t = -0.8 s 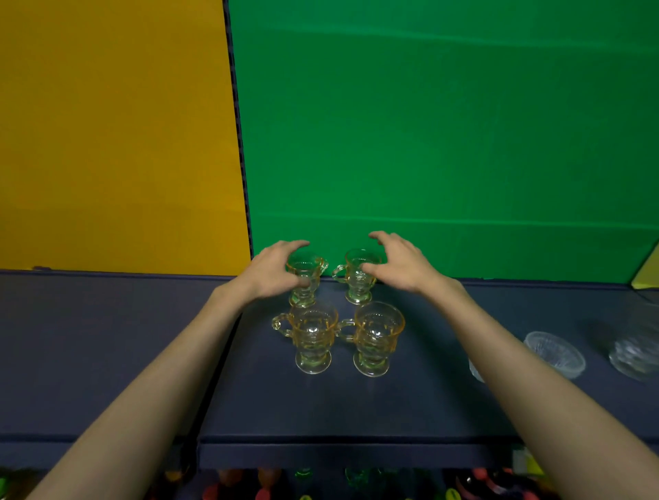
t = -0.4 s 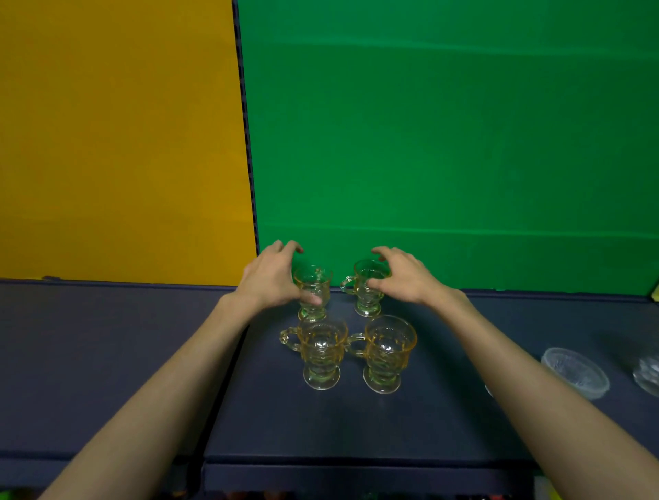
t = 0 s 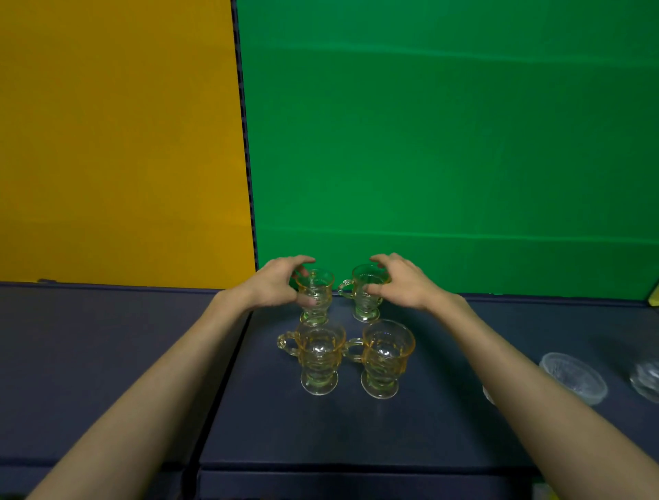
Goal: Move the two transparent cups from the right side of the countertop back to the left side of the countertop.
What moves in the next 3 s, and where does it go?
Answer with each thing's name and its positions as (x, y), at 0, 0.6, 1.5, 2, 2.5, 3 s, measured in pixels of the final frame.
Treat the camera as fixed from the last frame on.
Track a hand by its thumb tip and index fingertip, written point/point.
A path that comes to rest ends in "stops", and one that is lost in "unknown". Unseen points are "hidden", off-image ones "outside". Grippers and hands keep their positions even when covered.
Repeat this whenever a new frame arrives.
transparent footed glass cup: (315, 295) (318, 298) (326, 309) stops
transparent footed glass cup: (368, 293) (375, 297) (378, 307) stops
left hand: (318, 305)/(313, 258) (325, 313)/(308, 277) (306, 315)/(314, 288) (302, 311)/(311, 290) (301, 310)/(302, 299) (299, 313)/(307, 282)
right hand: (363, 289)/(373, 257) (366, 291)/(383, 266) (366, 305)/(383, 280) stops

